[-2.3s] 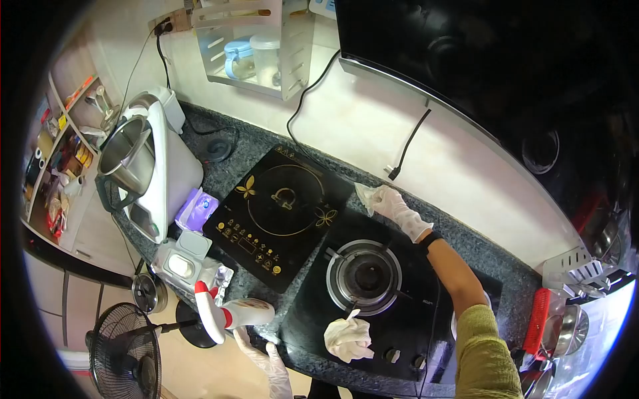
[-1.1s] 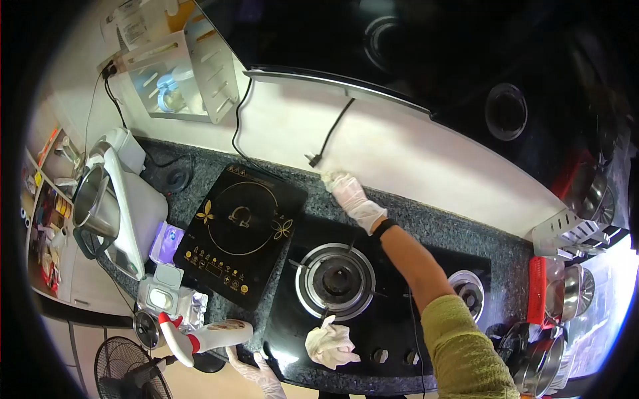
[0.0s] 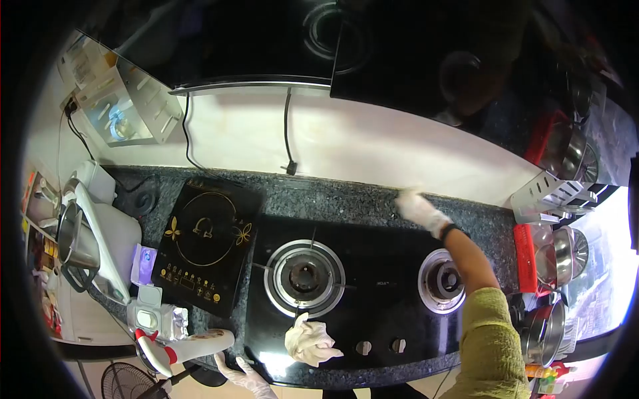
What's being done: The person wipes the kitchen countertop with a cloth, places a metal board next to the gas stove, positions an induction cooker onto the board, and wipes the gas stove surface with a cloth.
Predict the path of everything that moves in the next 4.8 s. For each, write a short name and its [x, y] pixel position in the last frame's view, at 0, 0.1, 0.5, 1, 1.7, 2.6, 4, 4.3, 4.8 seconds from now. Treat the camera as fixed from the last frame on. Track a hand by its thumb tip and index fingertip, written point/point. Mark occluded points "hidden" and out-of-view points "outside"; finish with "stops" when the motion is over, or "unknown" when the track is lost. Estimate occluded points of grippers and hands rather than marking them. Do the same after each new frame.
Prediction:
thin white wet wipe: [406, 195] [444, 200] [337, 195] [463, 204] [488, 208] [498, 211] [393, 206] [471, 213] [490, 214]
left hand: [237, 357]/[216, 356] [238, 358]/[217, 356] [241, 356]/[223, 356] [249, 356]/[229, 355] [248, 355]/[230, 355] [257, 351]/[240, 352] [231, 350]/[214, 350] [256, 352]/[239, 353] [260, 350]/[242, 351]
right hand: [406, 206]/[405, 199] [437, 207]/[438, 199] [342, 200]/[342, 194] [458, 210]/[461, 209] [487, 205]/[486, 209] [499, 206]/[498, 206] [396, 206]/[389, 203] [470, 216]/[464, 212] [489, 214]/[488, 215]

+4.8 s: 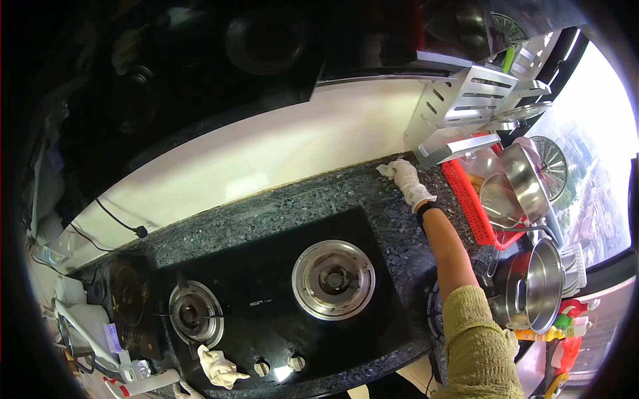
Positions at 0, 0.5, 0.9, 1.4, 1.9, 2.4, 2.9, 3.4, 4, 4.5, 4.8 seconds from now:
thin white wet wipe: [387, 169] [419, 166] [398, 182] [393, 224] [400, 239] [408, 201] [404, 295] [396, 262] [403, 291] [413, 316] [420, 335]
right hand: [385, 169]/[386, 171] [414, 158]/[416, 149] [400, 182]/[403, 175] [388, 227]/[400, 223] [392, 245]/[402, 241] [393, 196]/[392, 195] [412, 294]/[412, 292] [391, 254]/[391, 260] [397, 297]/[397, 298] [413, 317]/[412, 317] [417, 336]/[414, 335]

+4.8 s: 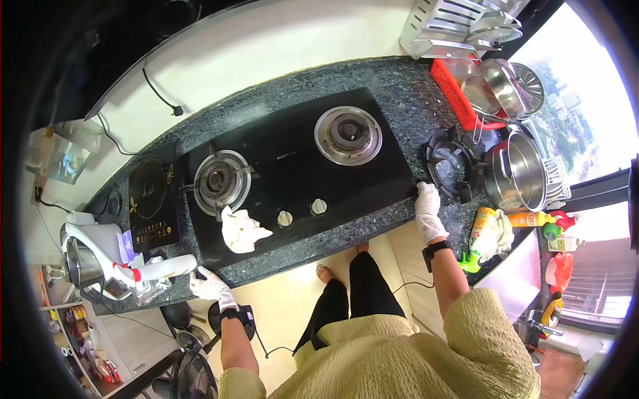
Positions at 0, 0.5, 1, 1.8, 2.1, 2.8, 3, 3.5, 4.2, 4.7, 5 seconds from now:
thin white wet wipe: [423, 188] [389, 218] [446, 303] outside hidden hidden hidden hidden hidden hidden hidden
cream cleaning cloth: [242, 230] [242, 230] [242, 230] [242, 230] [242, 230] [242, 230] [242, 230] [242, 233] [440, 318] [444, 270] [446, 272]
right hand: [421, 188]/[419, 188] [388, 219]/[387, 218] [448, 316]/[451, 301] outside outside [384, 379]/[381, 379] [402, 363]/[400, 360] [409, 345]/[411, 340] [474, 353]/[477, 348] [499, 349]/[501, 344] [500, 348]/[502, 344]

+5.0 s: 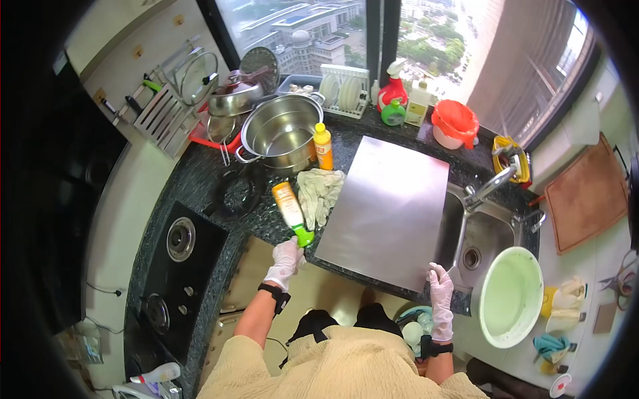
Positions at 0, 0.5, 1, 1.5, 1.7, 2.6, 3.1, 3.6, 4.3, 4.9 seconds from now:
cream cleaning cloth: [298, 261] [267, 336] [341, 350] [355, 341] [349, 332] [347, 327] [329, 333] [284, 294] [309, 265] [311, 257]
orange spray bottle with green trigger: [291, 211] [311, 307] [375, 365] [370, 396] [373, 389] [376, 384] [375, 385] hidden hidden hidden
left hand: [302, 250]/[295, 245] [288, 330]/[290, 320] [352, 365]/[354, 354] [375, 343]/[368, 343] [366, 332]/[359, 331] [363, 326]/[359, 326] [347, 329]/[344, 332] [291, 284]/[292, 285] [317, 253]/[315, 245] [333, 239]/[323, 235]
right hand: [431, 272]/[432, 265] [349, 344]/[365, 324] [354, 369]/[364, 364] [363, 392]/[363, 395] [365, 385]/[364, 388] [363, 377]/[358, 385] [368, 361]/[372, 359] [378, 332]/[382, 326] [439, 241]/[435, 240] [434, 225]/[422, 233]

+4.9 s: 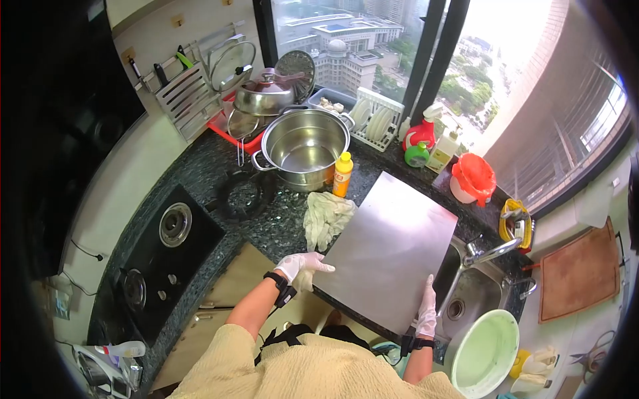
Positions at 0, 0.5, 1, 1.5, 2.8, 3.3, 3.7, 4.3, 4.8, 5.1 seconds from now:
cream cleaning cloth: [305, 279] [299, 285] [284, 311] [260, 340] [153, 359] [136, 332] [142, 328] [145, 319] [154, 265] [134, 264]
rectangular metal board: [388, 250] [383, 253] [369, 272] [343, 297] [175, 292] [202, 256] [197, 258] [199, 264] [203, 260] [202, 258]
left hand: [332, 269]/[321, 260] [325, 276]/[321, 265] [307, 305]/[306, 297] [276, 340]/[278, 323] [152, 342]/[158, 337] [121, 320]/[125, 319] [149, 328]/[133, 326] [155, 325]/[145, 320] [159, 271]/[155, 269] [139, 270]/[139, 267]
right hand: [431, 276]/[417, 280] [421, 280]/[419, 285] [406, 288]/[403, 289] [362, 304]/[364, 303] [189, 299]/[197, 300] [196, 272]/[206, 273] [180, 281]/[198, 280] [174, 285]/[198, 283] [174, 280]/[205, 280] [172, 277]/[201, 278]

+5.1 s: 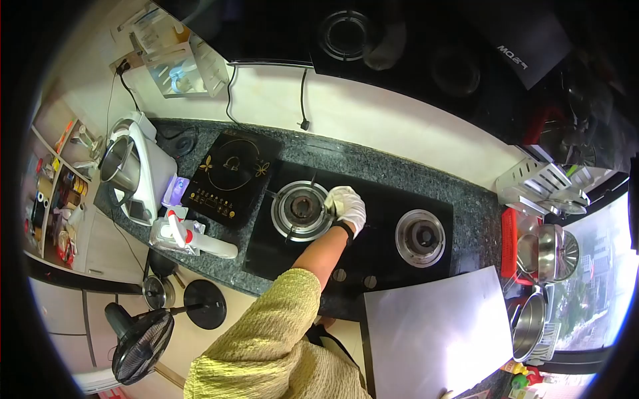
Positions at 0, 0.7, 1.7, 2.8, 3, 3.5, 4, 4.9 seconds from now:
cream cleaning cloth: [339, 198] [346, 166] [323, 166] [339, 178] [343, 185] [371, 242] [324, 265] [370, 280]
rectangular metal board: [437, 337] [433, 334] [423, 343] [419, 359] [417, 360] [413, 361] [409, 364] [401, 368]
left hand: [339, 212]/[340, 208] [348, 163]/[347, 166] [327, 163]/[326, 165] [343, 184]/[342, 184] [350, 193]/[349, 192] [356, 254]/[362, 251] [329, 295]/[329, 294] [375, 279]/[378, 276]
right hand: [458, 388]/[448, 383] [450, 380]/[444, 378] outside outside outside outside outside outside

